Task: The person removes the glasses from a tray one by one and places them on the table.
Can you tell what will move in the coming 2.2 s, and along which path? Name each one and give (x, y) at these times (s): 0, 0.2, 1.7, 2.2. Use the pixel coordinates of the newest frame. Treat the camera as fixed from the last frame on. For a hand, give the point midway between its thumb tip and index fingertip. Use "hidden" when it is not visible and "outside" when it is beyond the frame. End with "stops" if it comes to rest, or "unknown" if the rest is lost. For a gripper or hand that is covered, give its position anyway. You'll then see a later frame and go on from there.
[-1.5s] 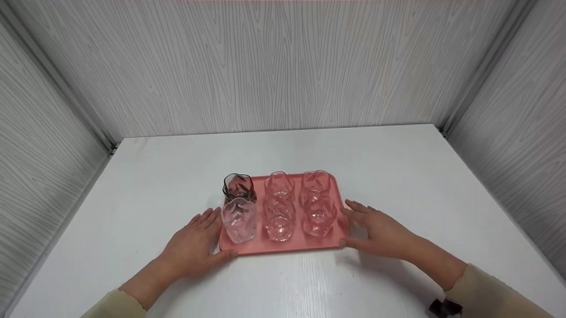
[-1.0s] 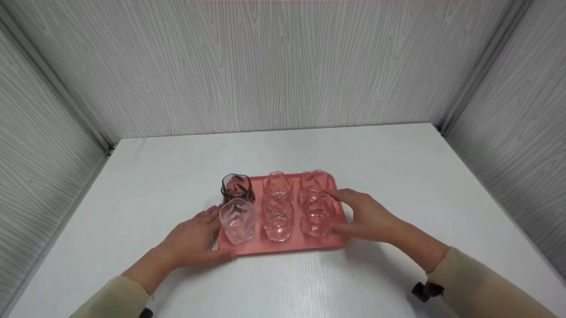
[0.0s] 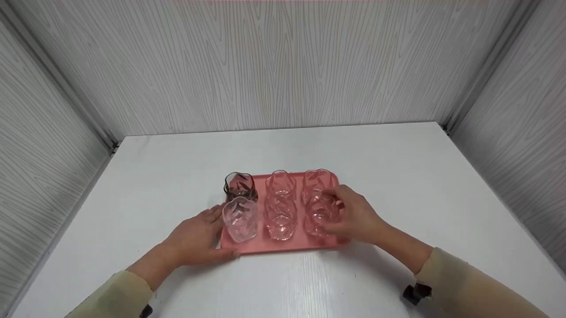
pink faceted glass: (320, 214) (322, 215) (359, 163) (358, 156)
right hand: (317, 205) (318, 207) (358, 151) (353, 145)

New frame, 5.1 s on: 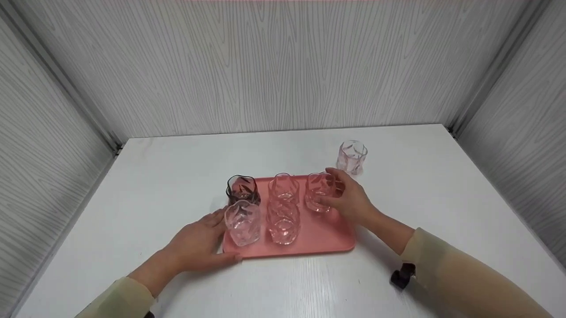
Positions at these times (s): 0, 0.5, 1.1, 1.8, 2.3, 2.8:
pink faceted glass: (319, 193) (320, 192) (323, 196) (340, 179) (368, 151) (389, 136)
right hand: (316, 180) (316, 181) (319, 182) (336, 167) (365, 138) (385, 123)

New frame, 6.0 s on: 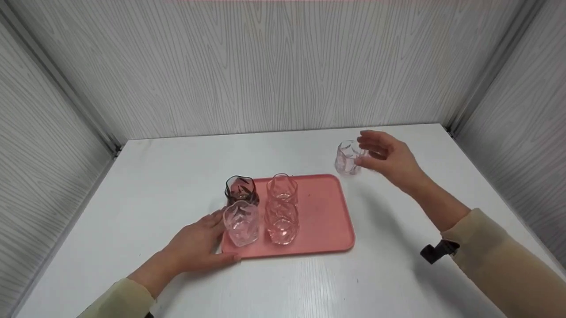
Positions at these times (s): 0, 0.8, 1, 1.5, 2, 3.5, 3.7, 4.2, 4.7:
pink faceted glass: (282, 222) (282, 222) (282, 222) (282, 221) (283, 221) (317, 191) (329, 180) (351, 169) (360, 171)

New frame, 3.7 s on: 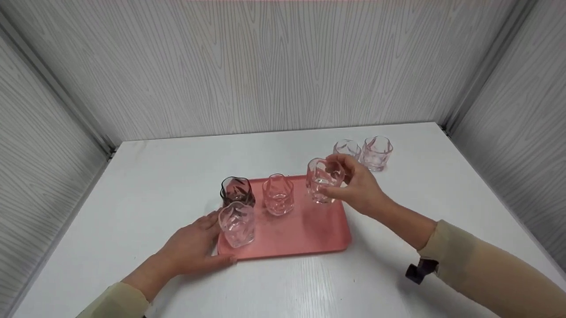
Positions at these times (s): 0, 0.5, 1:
pink faceted glass: (325, 180) (346, 168) (355, 170)
right hand: (319, 172) (341, 159) (351, 159)

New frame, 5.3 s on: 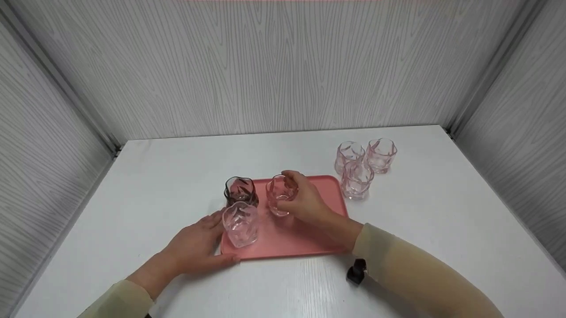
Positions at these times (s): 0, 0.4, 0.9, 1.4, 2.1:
pink faceted glass: (282, 195) (282, 195) (285, 195) (306, 183) (362, 163)
right hand: (274, 184) (274, 185) (278, 183) (297, 172) (351, 151)

